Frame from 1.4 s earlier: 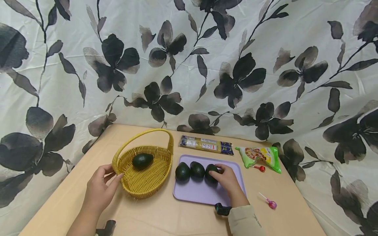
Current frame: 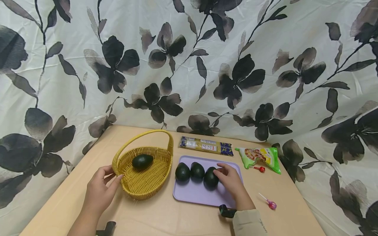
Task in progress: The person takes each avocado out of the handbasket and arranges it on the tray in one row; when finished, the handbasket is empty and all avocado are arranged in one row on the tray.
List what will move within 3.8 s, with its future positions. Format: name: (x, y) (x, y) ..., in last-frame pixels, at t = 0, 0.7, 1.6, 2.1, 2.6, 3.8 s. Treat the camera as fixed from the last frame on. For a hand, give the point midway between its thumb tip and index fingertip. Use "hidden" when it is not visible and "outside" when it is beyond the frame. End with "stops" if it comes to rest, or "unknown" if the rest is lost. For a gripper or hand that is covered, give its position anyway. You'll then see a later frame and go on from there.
right hand: (215, 168) (209, 158) (181, 150) (169, 148) (155, 148) (145, 150)

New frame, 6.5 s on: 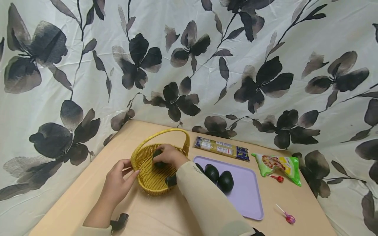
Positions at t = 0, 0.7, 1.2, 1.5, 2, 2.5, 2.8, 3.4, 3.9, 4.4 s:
dark green avocado: (160, 159) (166, 154) (172, 153) (179, 153) (191, 153) (202, 154) (209, 155) (222, 158) (233, 164) (238, 170)
right hand: (152, 157) (157, 149) (162, 148) (170, 148) (184, 149) (196, 148) (203, 150) (219, 154) (229, 159) (235, 166)

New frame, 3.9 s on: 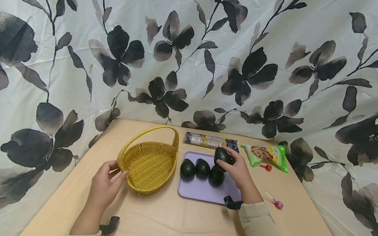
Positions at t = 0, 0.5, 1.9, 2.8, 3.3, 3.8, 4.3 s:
dark green avocado: (223, 159) (228, 164) (232, 176) stops
right hand: (219, 154) (225, 160) (230, 170) (229, 171) (230, 170) (234, 168) (237, 166)

